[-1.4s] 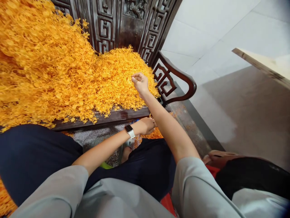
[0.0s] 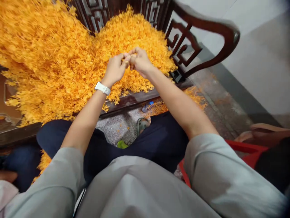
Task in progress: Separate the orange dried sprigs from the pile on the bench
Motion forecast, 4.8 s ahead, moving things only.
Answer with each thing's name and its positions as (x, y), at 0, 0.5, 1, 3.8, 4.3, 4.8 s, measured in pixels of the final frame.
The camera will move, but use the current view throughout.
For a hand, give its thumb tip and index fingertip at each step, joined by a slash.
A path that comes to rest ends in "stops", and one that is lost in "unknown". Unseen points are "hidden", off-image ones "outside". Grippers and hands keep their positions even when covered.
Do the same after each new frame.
small orange sprig piece: (128, 59) (130, 68) (118, 100) hidden hidden hidden
right hand: (124, 52)/(130, 54) (123, 65)/(127, 64) (134, 51)/(141, 52) unknown

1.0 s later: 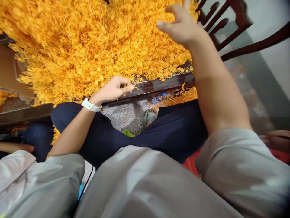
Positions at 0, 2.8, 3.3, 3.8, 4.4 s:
left hand: (136, 87)/(127, 93) (130, 118)/(131, 119) outside (125, 36)/(127, 35) (96, 37)/(88, 6)

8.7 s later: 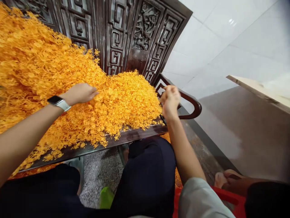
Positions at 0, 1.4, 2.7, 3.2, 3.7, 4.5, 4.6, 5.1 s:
long orange branching sprig: (162, 100) (124, 97) (120, 94) (106, 92) (122, 93) (115, 94) (120, 95) (110, 90)
left hand: (101, 95)/(93, 97) (124, 98)/(121, 98) (121, 90)/(116, 92) (107, 85)/(105, 82) (123, 85)/(124, 90) (117, 85)/(115, 88) (123, 89)/(120, 92) (110, 82)/(109, 84)
right hand: (165, 86)/(164, 90) (119, 98)/(123, 98) (123, 94)/(123, 95) (127, 108)/(120, 107) (123, 94)/(125, 96) (128, 92)/(128, 86) (121, 98)/(123, 99) (133, 117)/(120, 122)

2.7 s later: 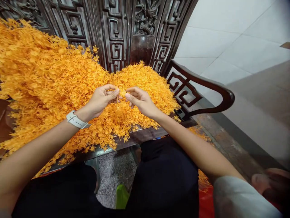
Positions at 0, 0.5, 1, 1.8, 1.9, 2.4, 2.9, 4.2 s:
long orange branching sprig: (121, 96) (107, 94) (124, 93) (116, 95) (121, 96) (111, 91) stops
left hand: (122, 91)/(117, 93) (108, 85)/(105, 83) (123, 84)/(125, 90) (117, 85)/(116, 88) (124, 89)/(121, 92) (110, 83)/(109, 85) (115, 79)/(115, 87) (124, 97)/(118, 101)
right hand: (124, 96)/(126, 95) (125, 118)/(118, 115) (125, 95)/(127, 97) (130, 92)/(131, 85) (123, 99)/(126, 100) (130, 137)/(116, 141) (127, 104)/(129, 108) (143, 83)/(139, 85)

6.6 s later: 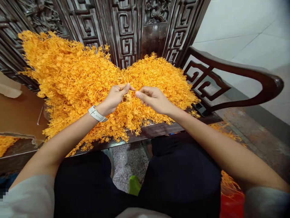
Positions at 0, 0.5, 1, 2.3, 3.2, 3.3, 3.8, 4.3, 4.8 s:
long orange branching sprig: (129, 93) (120, 92) (127, 98) (123, 96) (118, 91) (120, 92) (123, 94) (125, 102) (123, 103)
left hand: (133, 83)/(132, 94) (125, 84)/(122, 91) (133, 92)/(129, 98) (128, 79)/(123, 89) (117, 79)/(116, 84) (119, 79)/(118, 84) (121, 78)/(120, 85) (130, 106)/(115, 105) (130, 106)/(114, 108)
right hand: (134, 94)/(142, 100) (130, 112)/(140, 117) (130, 103)/(141, 108) (124, 100)/(130, 102) (133, 93)/(132, 88) (127, 102)/(128, 95) (127, 99)/(139, 104) (138, 95)/(143, 100) (181, 54)/(174, 68)

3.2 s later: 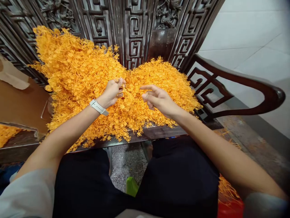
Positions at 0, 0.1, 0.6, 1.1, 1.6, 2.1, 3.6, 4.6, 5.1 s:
long orange branching sprig: (126, 90) (128, 90) (131, 93) (133, 100) (132, 101) (136, 95) (137, 95) (139, 97) (132, 96)
left hand: (125, 77)/(124, 82) (128, 78)/(126, 83) (130, 77)/(128, 84) (138, 105)/(123, 103) (139, 104)/(123, 105) (143, 94)/(129, 102) (145, 90)/(135, 102) (146, 93)/(137, 102) (133, 90)/(134, 91)
right hand: (142, 92)/(141, 87) (135, 100)/(136, 94) (136, 98)/(147, 103) (147, 94)/(150, 100) (193, 57)/(183, 71) (161, 79)/(147, 89) (155, 85)/(155, 92) (144, 94)/(152, 101) (162, 90)/(167, 86)

